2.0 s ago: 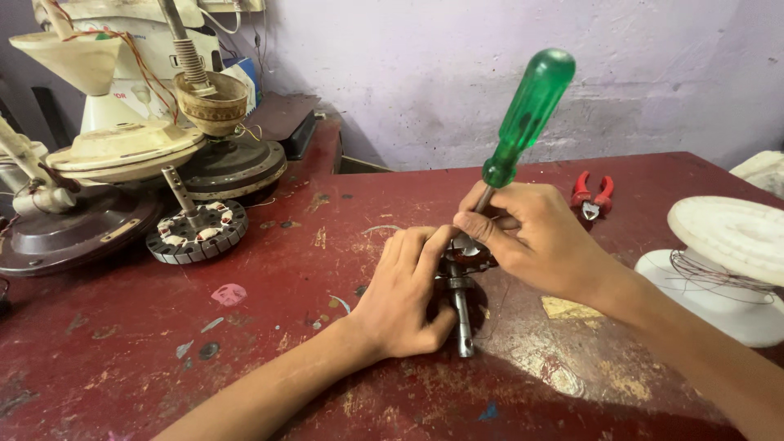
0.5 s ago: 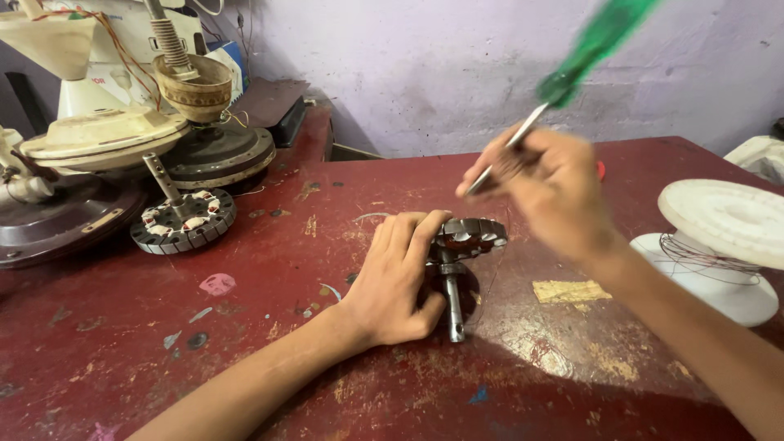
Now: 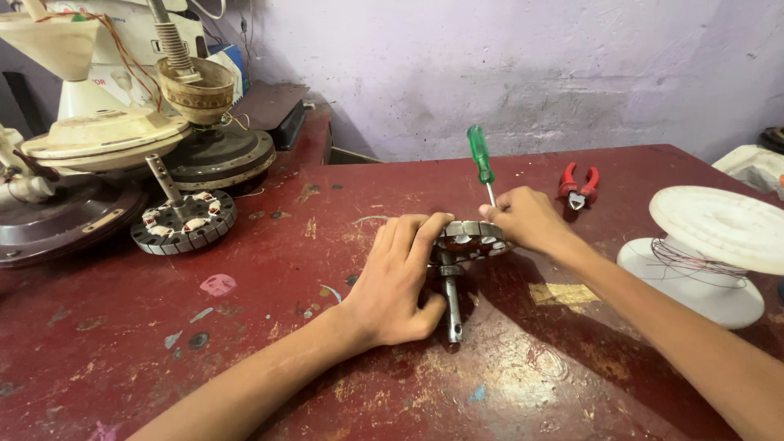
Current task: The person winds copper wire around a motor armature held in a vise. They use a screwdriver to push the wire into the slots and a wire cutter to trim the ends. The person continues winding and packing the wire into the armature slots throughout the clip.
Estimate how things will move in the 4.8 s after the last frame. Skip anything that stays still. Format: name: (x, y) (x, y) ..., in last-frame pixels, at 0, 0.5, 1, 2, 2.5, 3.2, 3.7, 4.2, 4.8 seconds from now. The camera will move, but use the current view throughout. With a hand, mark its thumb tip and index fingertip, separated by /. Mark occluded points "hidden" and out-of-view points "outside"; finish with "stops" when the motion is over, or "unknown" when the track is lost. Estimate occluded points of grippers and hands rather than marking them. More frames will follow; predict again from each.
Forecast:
green-handled screwdriver: (486, 175) (465, 213) (484, 270) stops
thin copper wire: (508, 256) (512, 246) (515, 239) (523, 252) (542, 187) (470, 260) (467, 268) (483, 244) (470, 243)
left hand: (435, 296)/(444, 214) (437, 299)/(444, 214) (437, 300)/(447, 214) (434, 303)/(453, 214) (438, 298)/(456, 214) (437, 301)/(451, 219) (447, 292)/(452, 217) (449, 279)/(452, 218) (446, 272)/(450, 215)
right hand: (484, 206)/(494, 225) (497, 229)/(499, 251) (512, 230)/(526, 245) (536, 268)/(523, 256) (559, 149)/(599, 162) (479, 265)/(485, 270) (478, 283)/(517, 282) (489, 231)/(516, 237) (463, 211)/(473, 216)

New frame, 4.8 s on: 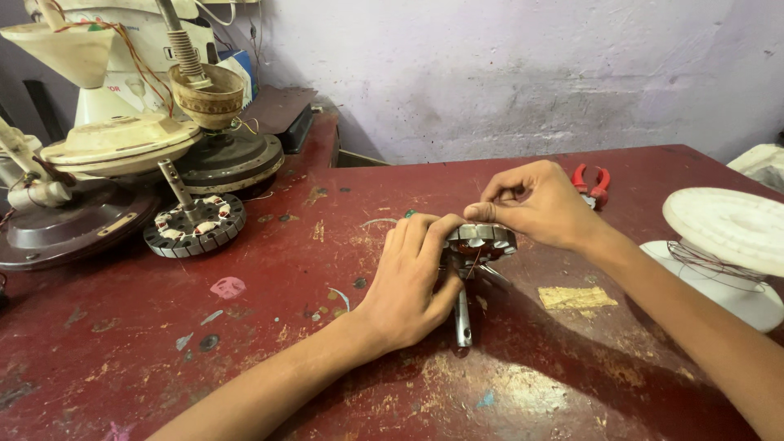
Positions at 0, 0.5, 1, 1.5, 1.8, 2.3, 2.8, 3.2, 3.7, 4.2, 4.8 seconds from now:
thin copper wire: (478, 245) (464, 220) (465, 220) (463, 216) (459, 179) (463, 266) (453, 271) (444, 294) (445, 312) (451, 313) (479, 248)
left hand: (454, 275)/(457, 218) (454, 271)/(455, 218) (469, 263)/(455, 220) (472, 254)/(459, 226) (474, 252)/(456, 228) (462, 259)/(453, 221) (431, 263)/(451, 228) (433, 232)/(453, 231) (454, 269)/(451, 234) (448, 270)/(450, 230) (451, 264)/(450, 227)
right hand: (471, 214)/(481, 218) (466, 213)/(477, 214) (476, 218)/(470, 216) (460, 215)/(463, 218) (491, 170)/(488, 197) (465, 272)/(477, 286) (453, 295)/(472, 310) (443, 342)/(458, 349) (439, 365)/(458, 367) (457, 327)/(487, 345) (489, 224)/(512, 235)

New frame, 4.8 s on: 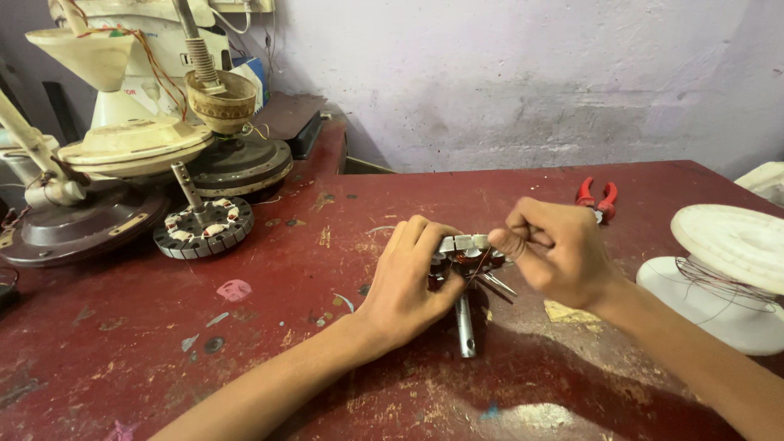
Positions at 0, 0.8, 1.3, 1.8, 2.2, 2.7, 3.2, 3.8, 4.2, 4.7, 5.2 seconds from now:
thin copper wire: (484, 258) (464, 229) (465, 229) (473, 232) (480, 194) (466, 266) (460, 277) (456, 297) (454, 312) (477, 265) (497, 250)
left hand: (455, 274)/(456, 236) (459, 270)/(455, 235) (456, 273)/(455, 238) (479, 270)/(456, 237) (477, 268)/(455, 232) (471, 273)/(466, 201) (450, 282)/(464, 226) (438, 280)/(466, 233) (461, 278)/(466, 235) (452, 281)/(467, 235) (454, 277)/(470, 234)
right hand: (495, 234)/(517, 247) (464, 220)/(470, 231) (467, 227)/(472, 233) (467, 235)/(475, 232) (491, 194)/(506, 218) (474, 273)/(477, 280) (462, 298)/(485, 317) (461, 333)/(481, 350) (455, 346)/(478, 357) (487, 267)/(503, 271) (513, 221)/(527, 232)

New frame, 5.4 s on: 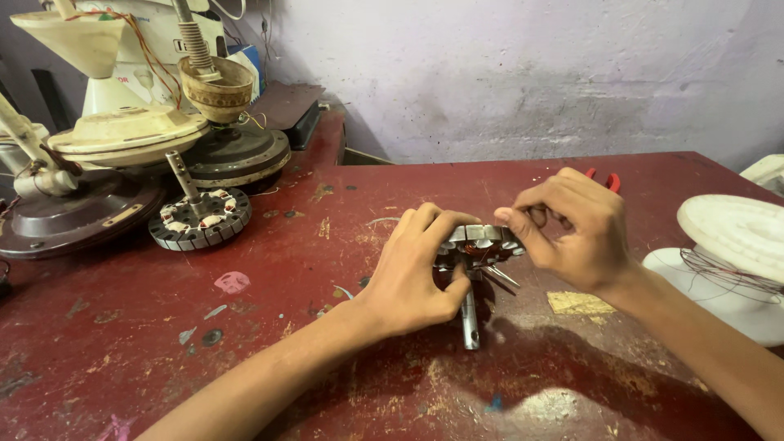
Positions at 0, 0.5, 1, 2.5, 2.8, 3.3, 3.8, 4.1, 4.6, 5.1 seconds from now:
thin copper wire: (500, 230) (484, 222) (480, 224) (486, 259) (481, 282) (466, 301) (466, 322) (459, 319) (522, 291) (522, 291)
left hand: (457, 270)/(472, 224) (467, 266)/(471, 226) (474, 264)/(465, 227) (477, 263)/(470, 212) (476, 263)/(475, 224) (458, 271)/(472, 224) (469, 278)/(468, 225) (448, 282)/(465, 225) (441, 291)/(465, 223) (444, 292)/(451, 219)
right hand: (502, 209)/(517, 212) (491, 224)/(483, 226) (482, 232)/(481, 233) (491, 261)/(507, 282) (489, 294)/(508, 308) (474, 316)/(493, 328) (466, 342)/(491, 353) (460, 337)/(476, 327) (502, 257)/(491, 245) (491, 283)/(496, 268)

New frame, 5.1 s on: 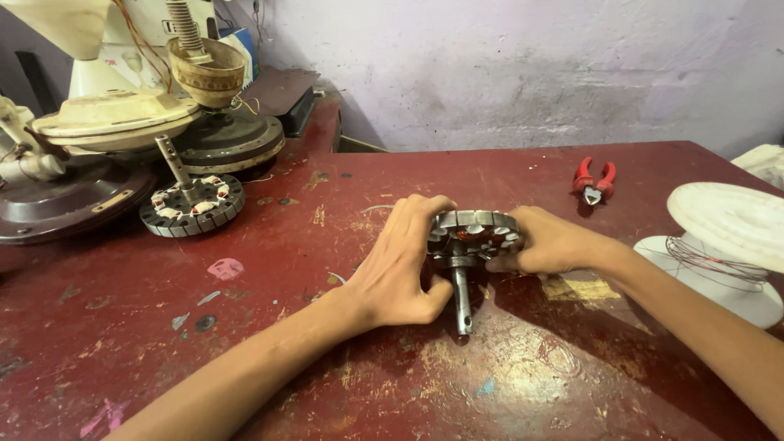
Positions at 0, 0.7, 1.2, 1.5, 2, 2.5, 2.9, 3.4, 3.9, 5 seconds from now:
green-handled screwdriver: (492, 255) (484, 187) (660, 172) (660, 265) (608, 302) (608, 307) (608, 319) (613, 306) (619, 274) (619, 278)
right hand: (486, 271)/(491, 257) (509, 234)/(501, 240) (540, 160)/(543, 166) (529, 228)/(530, 230) (485, 249)/(499, 247) (490, 244)/(504, 244) (488, 250)/(506, 250) (518, 224)/(512, 249) (518, 207)/(499, 226) (513, 215)/(509, 240)

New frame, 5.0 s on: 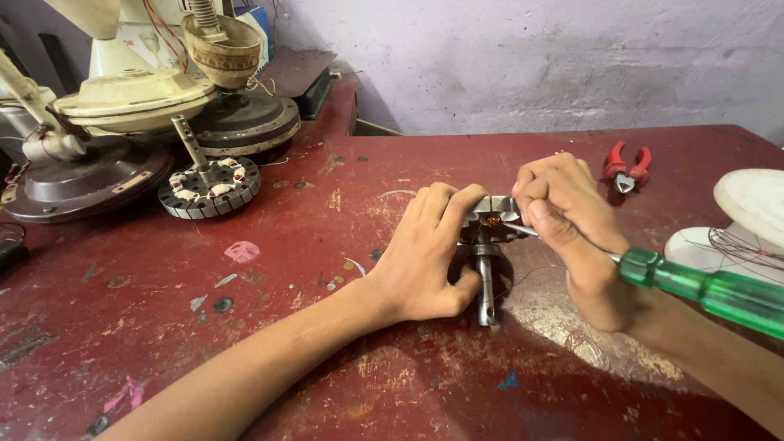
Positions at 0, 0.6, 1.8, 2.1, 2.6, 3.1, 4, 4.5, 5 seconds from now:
green-handled screwdriver: (655, 272) (633, 222) (645, 227) (634, 226) (620, 228) (617, 198) (638, 211) (550, 217) (585, 218)
right hand: (538, 202)/(532, 228) (519, 197)/(489, 182) (562, 244)/(559, 182) (729, 244)/(720, 217) (707, 219)/(688, 185) (649, 209)/(628, 175) (634, 205)/(623, 189) (527, 226)/(533, 211) (517, 226)/(522, 219)

